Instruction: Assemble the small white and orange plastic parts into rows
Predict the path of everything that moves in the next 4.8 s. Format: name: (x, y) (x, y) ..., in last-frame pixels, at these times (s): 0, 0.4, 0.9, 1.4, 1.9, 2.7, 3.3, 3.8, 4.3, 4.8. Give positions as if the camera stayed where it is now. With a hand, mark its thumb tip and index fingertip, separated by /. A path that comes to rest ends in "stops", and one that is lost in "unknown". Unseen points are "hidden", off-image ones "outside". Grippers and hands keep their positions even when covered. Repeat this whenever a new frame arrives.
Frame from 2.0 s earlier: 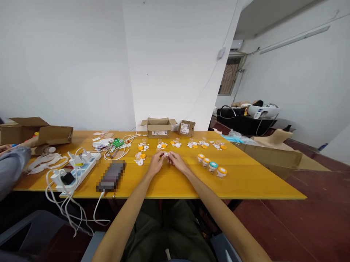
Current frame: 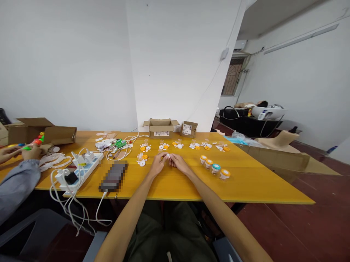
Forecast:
left hand: (169, 156)/(171, 157) (168, 156)/(170, 156) (164, 156)/(166, 155) (161, 158)/(163, 157) (161, 158)/(163, 155) (163, 161)/(166, 160) (168, 156)/(169, 156) stops

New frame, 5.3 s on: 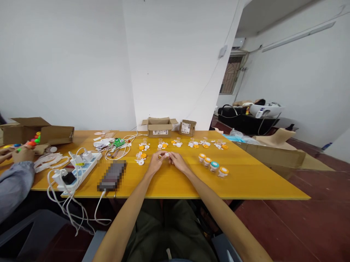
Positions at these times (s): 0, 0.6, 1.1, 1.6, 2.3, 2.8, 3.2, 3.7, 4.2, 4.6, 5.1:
small white plastic toy body: (166, 154) (166, 154) (160, 154) (159, 154) (159, 155) (159, 155) (159, 155) (158, 154) (158, 153) (158, 153) (162, 154)
round orange plastic cap: hidden hidden hidden hidden hidden hidden hidden (160, 163) (160, 163) (160, 163) (166, 154)
left hand: (167, 155)/(169, 154) (166, 155)/(169, 154) (160, 154)/(162, 153) (158, 155)/(161, 154) (158, 156)/(162, 154) (159, 157)/(163, 154) (158, 158)/(163, 155) (155, 155)/(159, 153) (154, 154)/(158, 152) (155, 152)/(158, 151) (163, 153)/(165, 153)
right hand: (165, 152)/(167, 160) (166, 151)/(168, 160) (168, 155)/(167, 156) (166, 158)/(163, 157) (165, 160)/(160, 157) (164, 160)/(159, 159) (164, 160)/(159, 160) (164, 161)/(160, 162) (159, 165)/(157, 165) (160, 166)/(157, 166) (164, 157)/(162, 154)

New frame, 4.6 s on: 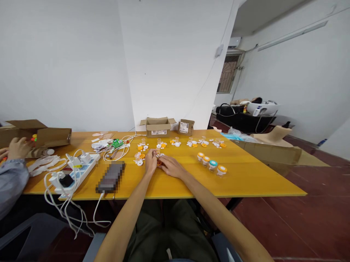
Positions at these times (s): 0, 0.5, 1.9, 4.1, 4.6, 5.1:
round orange plastic cap: (159, 163) (165, 154) (163, 157) stops
left hand: (154, 152)/(157, 152) (162, 153)/(164, 153) (164, 160)/(164, 156) (165, 162)/(161, 158) (165, 162)/(161, 158) (162, 161)/(160, 159)
right hand: (159, 166)/(157, 166) (163, 157)/(161, 154) (166, 159)/(159, 155) unknown

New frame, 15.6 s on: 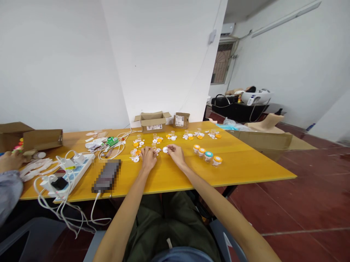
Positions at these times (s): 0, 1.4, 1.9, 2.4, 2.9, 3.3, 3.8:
right hand: (166, 150)/(164, 149) (161, 155)/(157, 153) (160, 157)/(156, 153) (161, 157)/(157, 153) (162, 158)/(156, 153) (160, 157)/(156, 153) (162, 154)/(160, 150)

